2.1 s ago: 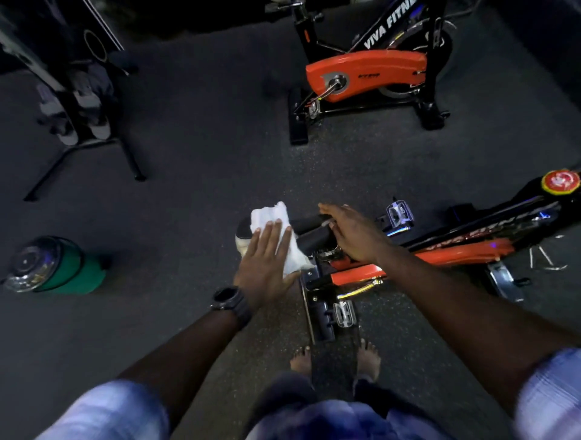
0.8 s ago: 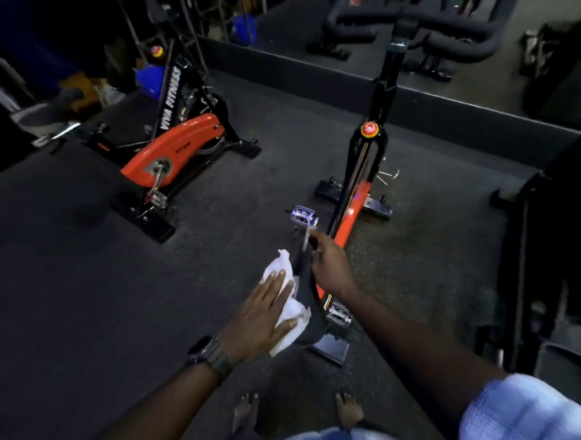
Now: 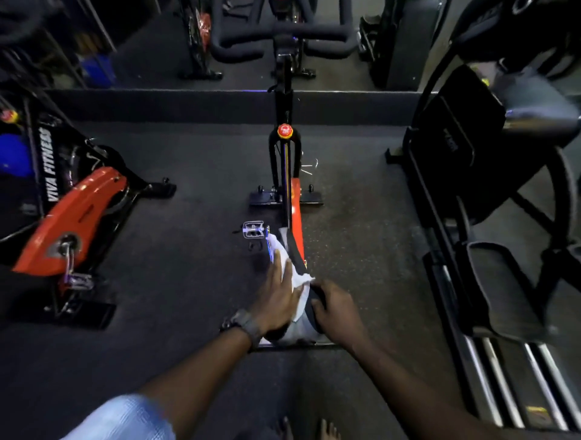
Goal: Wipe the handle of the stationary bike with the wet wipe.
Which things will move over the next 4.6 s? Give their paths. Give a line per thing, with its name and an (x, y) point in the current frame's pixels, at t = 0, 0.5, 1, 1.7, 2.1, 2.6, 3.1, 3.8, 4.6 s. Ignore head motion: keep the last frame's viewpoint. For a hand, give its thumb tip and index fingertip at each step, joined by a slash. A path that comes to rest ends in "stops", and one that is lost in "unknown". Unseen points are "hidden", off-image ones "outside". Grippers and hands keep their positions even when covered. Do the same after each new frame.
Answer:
white wet wipe: (288, 271) (291, 250) (288, 272) (277, 309) (329, 299) (320, 284) (289, 238) (291, 294) (148, 222)
left hand: (308, 282)/(288, 261) (300, 264)/(309, 260) (295, 287)/(294, 266) (303, 332)/(285, 306) (322, 329)/(331, 306) (326, 295)/(322, 280) (295, 256)/(299, 249) (297, 333)/(302, 306) (144, 240)/(149, 208)
right hand: (316, 302)/(310, 285) (311, 307)/(310, 288) (312, 319)/(313, 302) (322, 332)/(321, 309) (360, 335)/(355, 314) (366, 335)/(362, 314) (321, 285)/(320, 275) (321, 312)/(320, 296) (211, 249)/(205, 227)

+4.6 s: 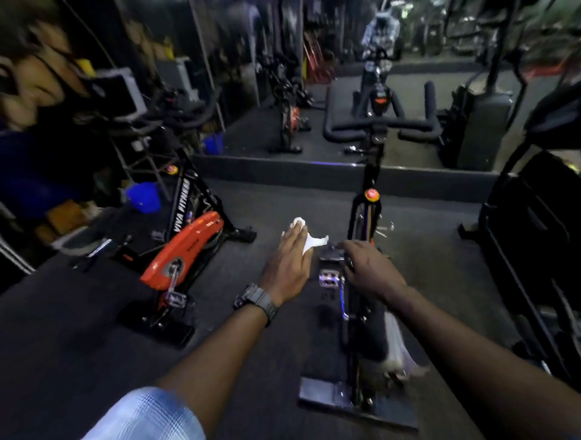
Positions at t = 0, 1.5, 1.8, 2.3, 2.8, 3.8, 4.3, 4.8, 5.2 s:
white wet wipe: (307, 238) (161, 95) (169, 102) (180, 121) (188, 126) (199, 121) (201, 125) (198, 116) (204, 109)
left hand: (309, 247)/(304, 230) (162, 98)/(156, 86) (169, 105)/(165, 97) (178, 121)/(179, 125) (188, 128)/(185, 126) (200, 123)/(196, 125) (198, 132)/(198, 121) (205, 111)/(202, 110) (206, 112)/(207, 105)
right hand: (345, 264)/(339, 249) (183, 110)/(181, 100) (184, 114)/(182, 105) (190, 118)/(196, 117) (200, 119)/(196, 116) (203, 116)/(194, 113) (208, 113)/(209, 114) (216, 111)/(209, 109) (216, 112)/(209, 109)

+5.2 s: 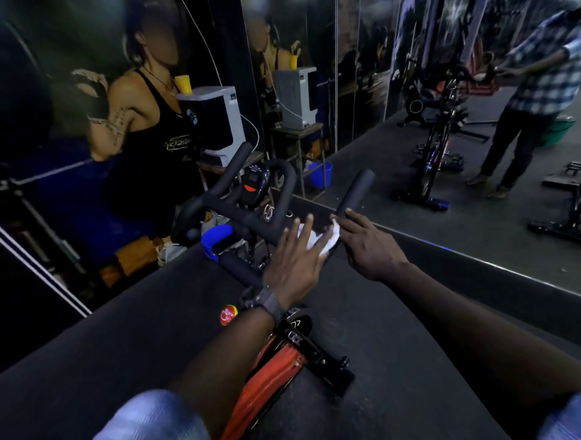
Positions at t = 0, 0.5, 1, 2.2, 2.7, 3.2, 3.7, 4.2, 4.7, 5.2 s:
white wet wipe: (318, 238) (308, 252) (321, 262) (309, 242) (317, 242) (289, 228) (294, 233) (327, 244) (359, 206) (350, 217)
left hand: (321, 250)/(327, 224) (299, 264)/(310, 243) (330, 254)/(314, 242) (310, 245)/(309, 231) (326, 249)/(318, 218) (273, 230)/(282, 218) (307, 252)/(309, 252) (341, 265)/(352, 252) (357, 218)/(369, 197) (343, 233)/(355, 218)
right hand: (347, 245)/(329, 226) (349, 249)/(326, 223) (350, 249)/(327, 223) (348, 264)/(334, 218) (358, 252)/(346, 210) (357, 258)/(346, 211) (354, 255)/(346, 211) (353, 246)/(345, 210) (374, 239)/(368, 225) (380, 212)/(338, 221)

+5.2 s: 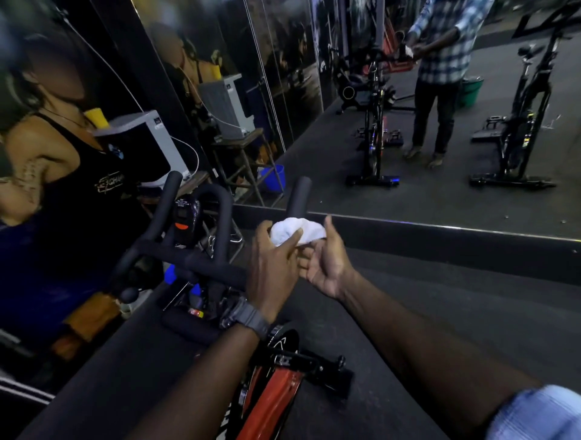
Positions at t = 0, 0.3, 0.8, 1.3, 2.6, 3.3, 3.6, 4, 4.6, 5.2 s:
white wet wipe: (296, 232) (302, 230) (305, 212) (310, 180) (302, 198) (302, 210) (287, 285) (274, 285) (188, 308) (257, 269)
left hand: (293, 252)/(301, 233) (302, 252)/(301, 217) (300, 242)/(311, 210) (307, 188)/(302, 170) (302, 199)/(300, 188) (304, 246)/(309, 218) (280, 326)/(287, 300) (271, 329)/(277, 290) (210, 345)/(190, 308) (289, 305)/(273, 266)
right hand: (325, 219)/(286, 238) (338, 219)/(288, 235) (337, 219)/(292, 234) (333, 219)/(289, 236) (320, 230)/(285, 245) (327, 237)/(293, 257) (330, 243)/(290, 263) (276, 260)/(275, 277) (272, 279)/(286, 268) (278, 271)/(271, 281)

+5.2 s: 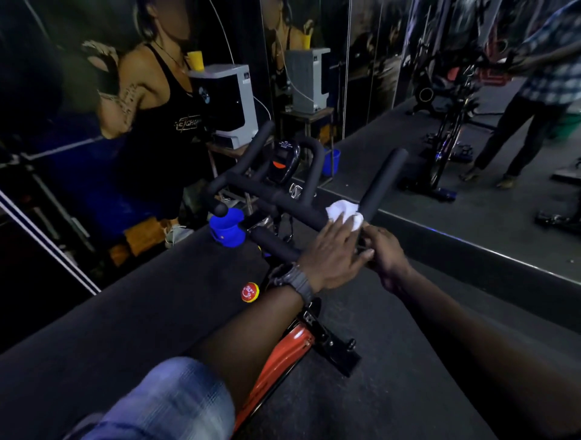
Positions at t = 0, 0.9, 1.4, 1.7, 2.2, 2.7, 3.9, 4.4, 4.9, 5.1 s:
white wet wipe: (344, 216) (277, 188) (262, 185) (277, 193) (267, 195) (243, 172) (244, 215) (261, 178) (260, 191) (273, 192)
left hand: (369, 252)/(356, 219) (271, 212)/(284, 195) (279, 207)/(275, 187) (288, 216)/(298, 198) (274, 215)/(283, 198) (245, 173)/(255, 177) (245, 242)/(256, 225) (270, 191)/(264, 177) (267, 204)/(277, 192) (281, 205)/(294, 193)
right hand: (361, 223)/(351, 230) (298, 227)/(313, 201) (299, 224)/(314, 210) (299, 223)/(315, 212) (299, 223)/(314, 211) (300, 222)/(314, 209) (296, 224)/(303, 203) (293, 224)/(302, 202) (290, 218)/(306, 196) (291, 207)/(310, 188)

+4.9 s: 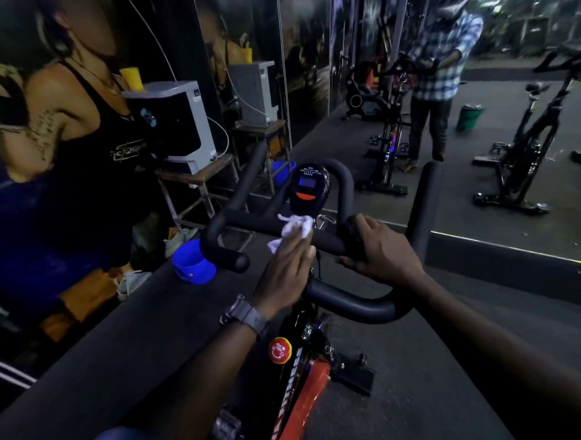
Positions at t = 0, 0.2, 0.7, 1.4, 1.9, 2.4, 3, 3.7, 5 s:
white wet wipe: (293, 231) (310, 230) (342, 192) (347, 217) (347, 183) (343, 217) (342, 224) (357, 192) (341, 159)
left hand: (312, 248)/(309, 228) (329, 246)/(334, 227) (372, 205)/(355, 176) (371, 246)/(366, 237) (373, 206)/(357, 191) (373, 248)/(364, 243) (363, 259)/(359, 227) (350, 206)/(358, 200) (325, 163)/(337, 161)
right hand: (337, 259)/(350, 228) (340, 246)/(357, 220) (387, 218)/(396, 206) (388, 214)/(394, 206) (388, 216)/(394, 208) (388, 216)/(393, 210) (386, 215)/(392, 210) (383, 215)/(390, 210) (328, 193)/(340, 174)

